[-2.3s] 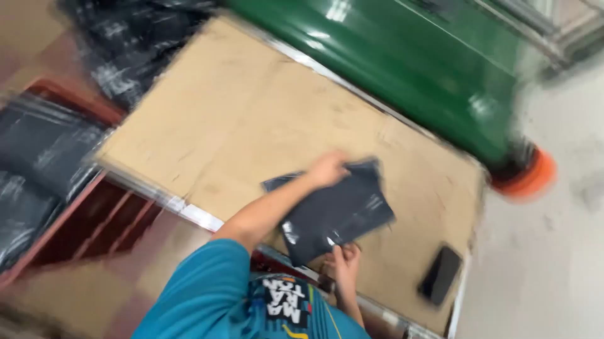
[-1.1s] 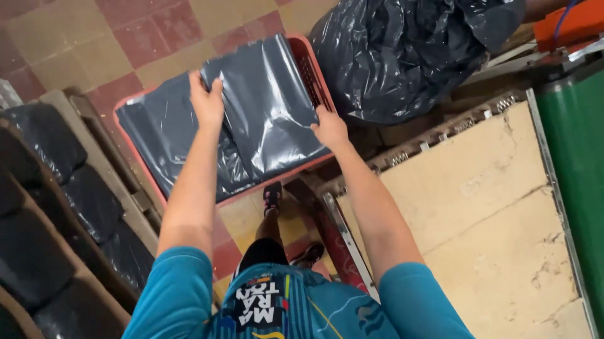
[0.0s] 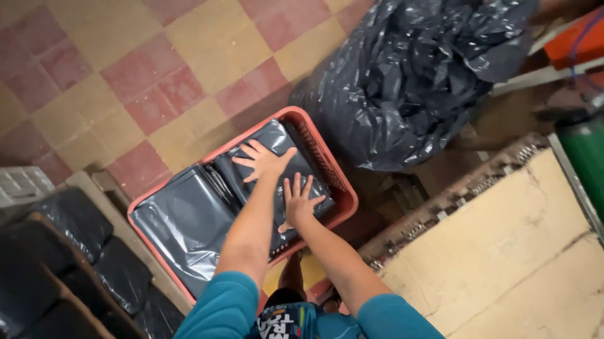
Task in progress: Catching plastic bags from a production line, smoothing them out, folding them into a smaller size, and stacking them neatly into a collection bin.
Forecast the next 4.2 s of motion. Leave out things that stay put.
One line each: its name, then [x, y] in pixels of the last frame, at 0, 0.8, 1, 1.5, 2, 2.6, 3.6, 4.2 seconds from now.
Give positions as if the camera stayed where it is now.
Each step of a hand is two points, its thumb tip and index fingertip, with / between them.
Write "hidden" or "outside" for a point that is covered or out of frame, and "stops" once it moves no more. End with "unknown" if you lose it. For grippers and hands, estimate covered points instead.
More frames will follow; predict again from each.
black plastic bag: [272, 179] [298, 213] stops
left hand: [296, 150]/[251, 142] [381, 311]/[377, 287] outside/[438, 337] outside outside/[503, 329] outside/[501, 330] outside/[499, 330] outside/[502, 334]
right hand: [281, 233]/[286, 182] outside outside outside outside outside outside outside

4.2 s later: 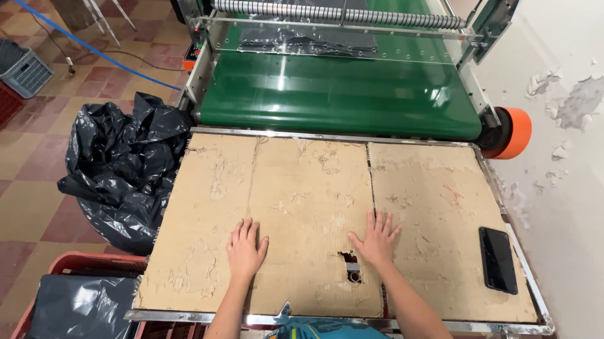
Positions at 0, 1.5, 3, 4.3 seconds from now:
left hand: [266, 238]/[257, 223] [267, 241]/[258, 225] [268, 241]/[259, 226] [280, 139]/[285, 144]

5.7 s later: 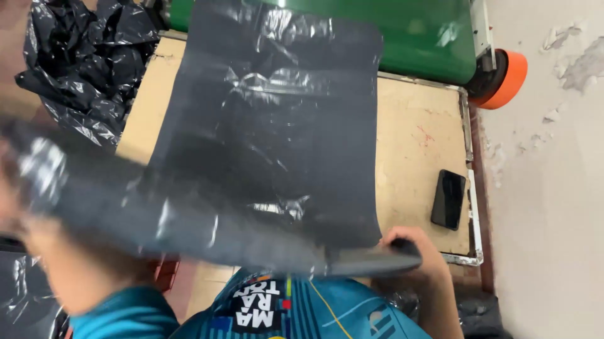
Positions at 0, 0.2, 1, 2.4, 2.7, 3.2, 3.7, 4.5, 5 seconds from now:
black plastic bag: [269, 160] [271, 120] [271, 108] [283, 119] [282, 118] [285, 119] [278, 157] stops
right hand: [391, 259]/[384, 248] [399, 146]/[404, 141] [378, 199]/[382, 203] [363, 88]/[378, 85] [367, 86]/[380, 81] [370, 74]/[377, 69] [379, 145]/[378, 141] [351, 109]/[357, 108] [374, 113]/[367, 111]

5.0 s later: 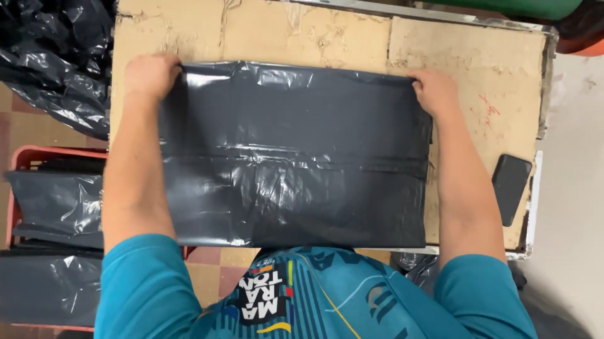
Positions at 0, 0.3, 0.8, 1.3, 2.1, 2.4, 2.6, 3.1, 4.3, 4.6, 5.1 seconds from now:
black plastic bag: [294, 155] [299, 127] [296, 147] [299, 143] [304, 131] [302, 125] [301, 127] [302, 185] [351, 179] [362, 179] [340, 190]
left hand: [176, 66]/[174, 63] [128, 39]/[126, 36] [164, 157]/[168, 151] [168, 151]/[167, 154] [270, 129]/[260, 100] [250, 107]/[226, 72] [219, 149]/[199, 115] [269, 228]/[256, 218] [289, 163]/[279, 168] [302, 154]/[294, 150] [335, 129]/[326, 110]
right hand: [417, 80]/[407, 74] [458, 57]/[459, 51] [418, 172]/[414, 177] [417, 164]/[413, 168] [334, 125]/[354, 98] [354, 105]/[375, 82] [366, 122]/[394, 99] [256, 232]/[263, 216] [358, 211]/[376, 198] [321, 209]/[335, 180] [348, 196]/[373, 175]

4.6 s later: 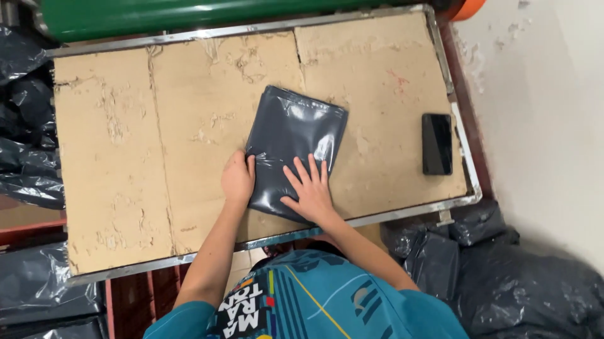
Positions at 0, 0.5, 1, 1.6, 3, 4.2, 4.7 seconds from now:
black plastic bag: [295, 153] [292, 157] [87, 238] outside outside [19, 299] [19, 299]
left hand: [251, 156]/[245, 156] [272, 125]/[261, 112] [42, 297]/[12, 305] outside outside [193, 207]/[173, 193] [186, 191]/[156, 175]
right hand: [280, 199]/[283, 168] [303, 182]/[317, 155] [187, 228]/[183, 205] [23, 270]/[18, 255] [12, 273]/outside [303, 166]/[317, 139] [304, 161]/[315, 135]

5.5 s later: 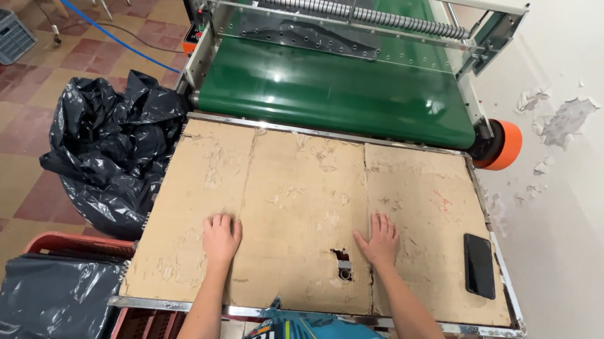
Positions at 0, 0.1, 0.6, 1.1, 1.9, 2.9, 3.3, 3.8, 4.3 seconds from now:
black plastic bag: [310, 26] [310, 26] [310, 26] [310, 26] [310, 26] [310, 26] [310, 26] [305, 100] [321, 174]
left hand: [238, 222]/[230, 220] [238, 222]/[230, 220] [238, 222]/[230, 220] [237, 222]/[230, 221] [237, 222]/[230, 221] [268, 196]/[266, 196] [294, 142]/[291, 147] [280, 140]/[278, 150] [246, 264]/[231, 264]
right hand: [355, 230]/[373, 214] [355, 230]/[373, 214] [355, 230]/[373, 214] [355, 231]/[373, 215] [356, 231]/[374, 215] [356, 231]/[373, 215] [356, 228]/[373, 211] [357, 231]/[373, 214] [393, 237]/[420, 218]

